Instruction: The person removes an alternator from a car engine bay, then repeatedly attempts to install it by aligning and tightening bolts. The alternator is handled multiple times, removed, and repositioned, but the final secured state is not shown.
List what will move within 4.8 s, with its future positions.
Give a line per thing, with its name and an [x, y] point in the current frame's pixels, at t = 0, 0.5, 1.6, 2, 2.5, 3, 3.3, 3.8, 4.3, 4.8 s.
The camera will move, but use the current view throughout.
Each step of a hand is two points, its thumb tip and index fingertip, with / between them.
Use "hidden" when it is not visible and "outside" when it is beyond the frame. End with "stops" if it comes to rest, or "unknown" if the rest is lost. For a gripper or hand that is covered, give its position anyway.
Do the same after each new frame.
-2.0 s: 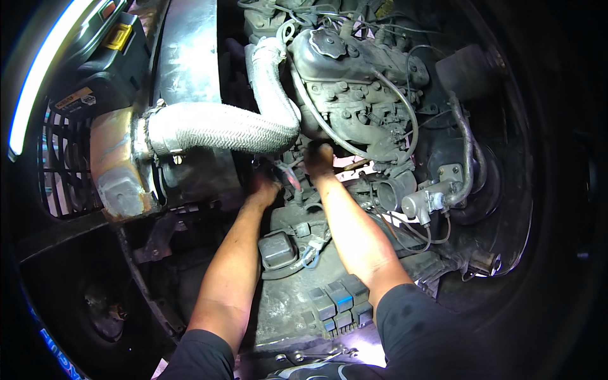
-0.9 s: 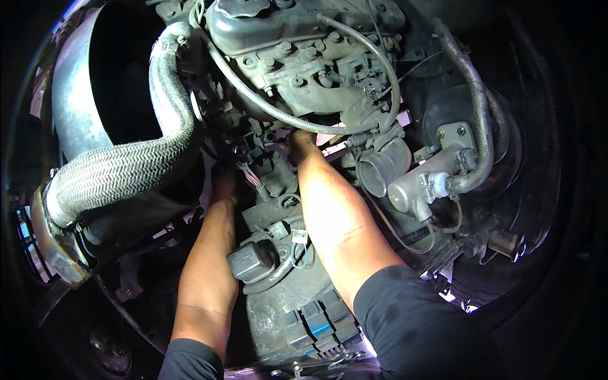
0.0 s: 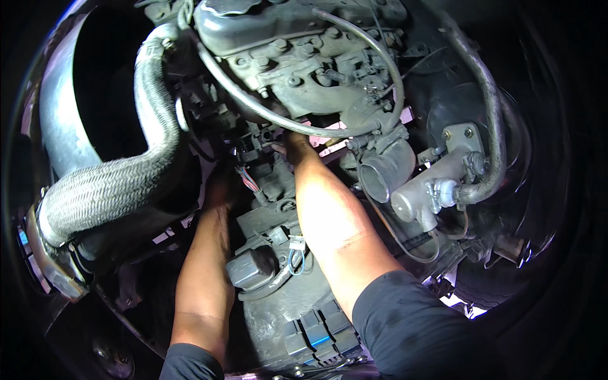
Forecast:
left hand: [234, 170]/[235, 163] [220, 162]/[212, 161] [231, 162]/[225, 160] [231, 162]/[229, 164] [243, 162]/[235, 154] [244, 164]/[233, 156] [242, 165]/[233, 158] [239, 163]/[234, 160] [237, 166]/[233, 165] [229, 162]/[229, 164]
right hand: [287, 123]/[279, 123] [282, 122]/[274, 123] [275, 130]/[267, 136] [272, 136]/[266, 145] [280, 138]/[274, 145] [275, 136]/[270, 139] [275, 140]/[270, 143] [267, 149]/[264, 152] [269, 146]/[273, 150] [264, 143]/[265, 148]

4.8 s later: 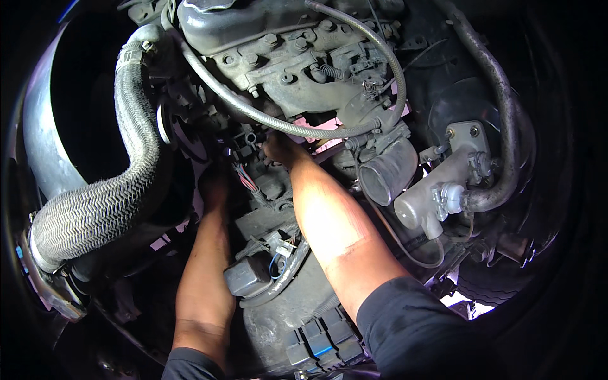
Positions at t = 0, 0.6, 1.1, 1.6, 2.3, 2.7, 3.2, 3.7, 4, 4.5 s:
left hand: [223, 163]/[223, 165] [218, 167]/[217, 166] [215, 165]/[214, 167] [227, 159]/[217, 164] [233, 160]/[227, 159] [231, 158]/[224, 151] [230, 154]/[221, 149] [229, 161]/[224, 159] [236, 170]/[226, 166] [236, 168]/[226, 162]
right hand: [259, 142]/[259, 147] [265, 140]/[264, 143] [262, 138]/[262, 140] [264, 133]/[265, 134] [261, 134]/[265, 134] [263, 134]/[267, 133] stops

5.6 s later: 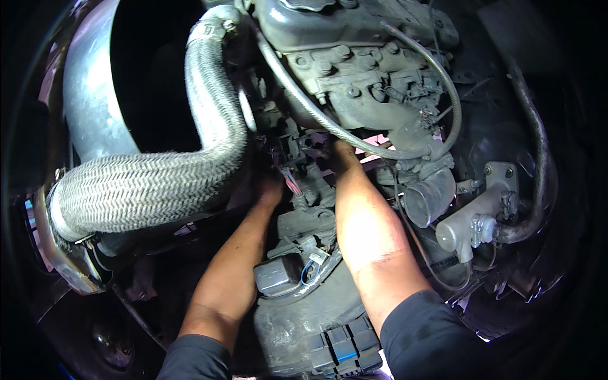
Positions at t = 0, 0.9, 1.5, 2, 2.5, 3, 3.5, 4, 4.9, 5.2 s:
left hand: [281, 168]/[265, 160] [272, 170]/[261, 166] [275, 162]/[266, 162] [273, 159]/[267, 165] [269, 161]/[265, 156] [274, 163]/[265, 166] [278, 165]/[264, 165] [275, 162]/[265, 165] [270, 152]/[258, 160] [264, 142]/[256, 150]
right hand: [310, 145]/[319, 138] [309, 150]/[319, 140] [302, 155]/[313, 138] [302, 153]/[311, 128] [299, 136]/[305, 123] [309, 128]/[310, 125] [313, 139]/[313, 132] [313, 145]/[314, 143] [311, 145]/[311, 150] [312, 140]/[304, 144]

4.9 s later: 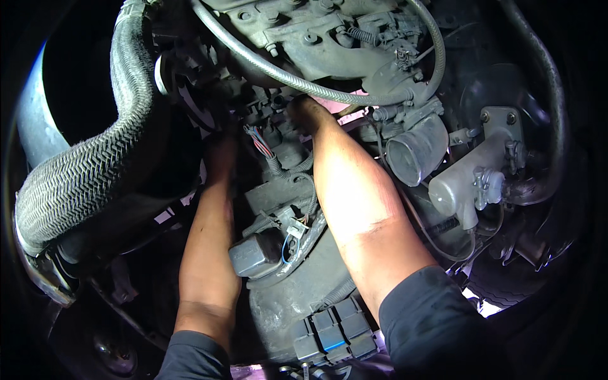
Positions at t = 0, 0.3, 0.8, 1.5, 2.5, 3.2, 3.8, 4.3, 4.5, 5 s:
left hand: [241, 121]/[231, 132] [233, 111]/[227, 122] [239, 120]/[235, 126] [243, 129]/[242, 133] [243, 135]/[244, 135] [234, 127]/[239, 130] [232, 121]/[239, 122] [227, 123]/[239, 120] [225, 121]/[237, 120] [228, 128]/[238, 133]
right hand: [285, 108]/[286, 113] [286, 103]/[279, 108] [289, 106]/[285, 105] [284, 109]/[287, 106] [278, 111]/[285, 112] [270, 91]/[277, 90] [265, 110]/[275, 109] [265, 109]/[274, 111] [269, 115]/[277, 114] [268, 114]/[283, 105]

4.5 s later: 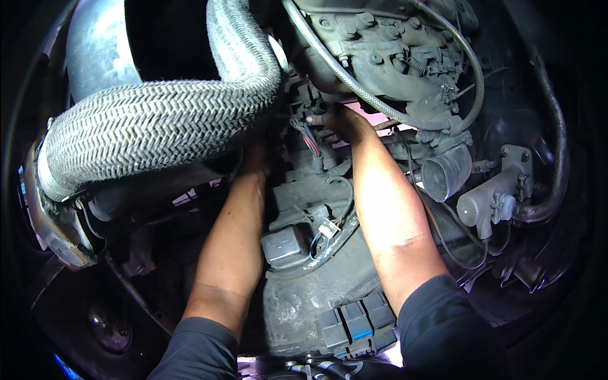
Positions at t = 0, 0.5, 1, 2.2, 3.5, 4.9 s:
silver alternator with black pump end: hidden hidden hidden hidden [432, 314] [287, 374]
left hand: [264, 117]/[275, 118] [263, 124]/[271, 131] [266, 122]/[273, 118] [290, 174]/[279, 164] [419, 320]/[425, 301] [240, 352]/[278, 337]
right hand: [308, 120]/[314, 120] [305, 119]/[318, 113] [309, 116]/[317, 116] [364, 147]/[372, 123] [466, 307]/[451, 297] outside

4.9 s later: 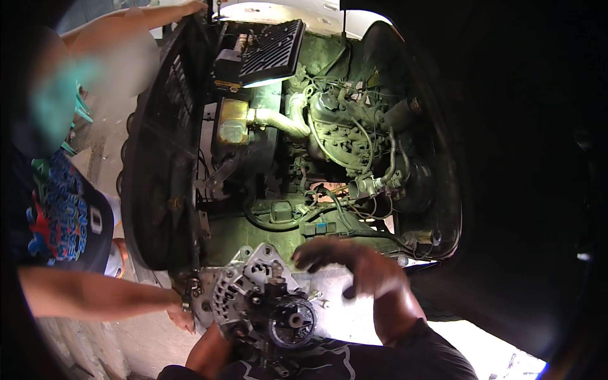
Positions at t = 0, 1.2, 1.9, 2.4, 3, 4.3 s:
silver alternator with black pump end: [263, 304] [288, 205] [298, 195] [292, 191] [292, 194] [296, 191]
left hand: [238, 266]/[266, 264] [270, 184]/[283, 186] [276, 164]/[287, 170] [274, 169]/[285, 176] [268, 172]/[278, 177] [262, 180]/[270, 183]
right hand: [335, 301]/[303, 250] [330, 152]/[314, 163] [335, 169]/[317, 170] [326, 170]/[316, 174] [328, 175]/[316, 183] [330, 175]/[322, 182]

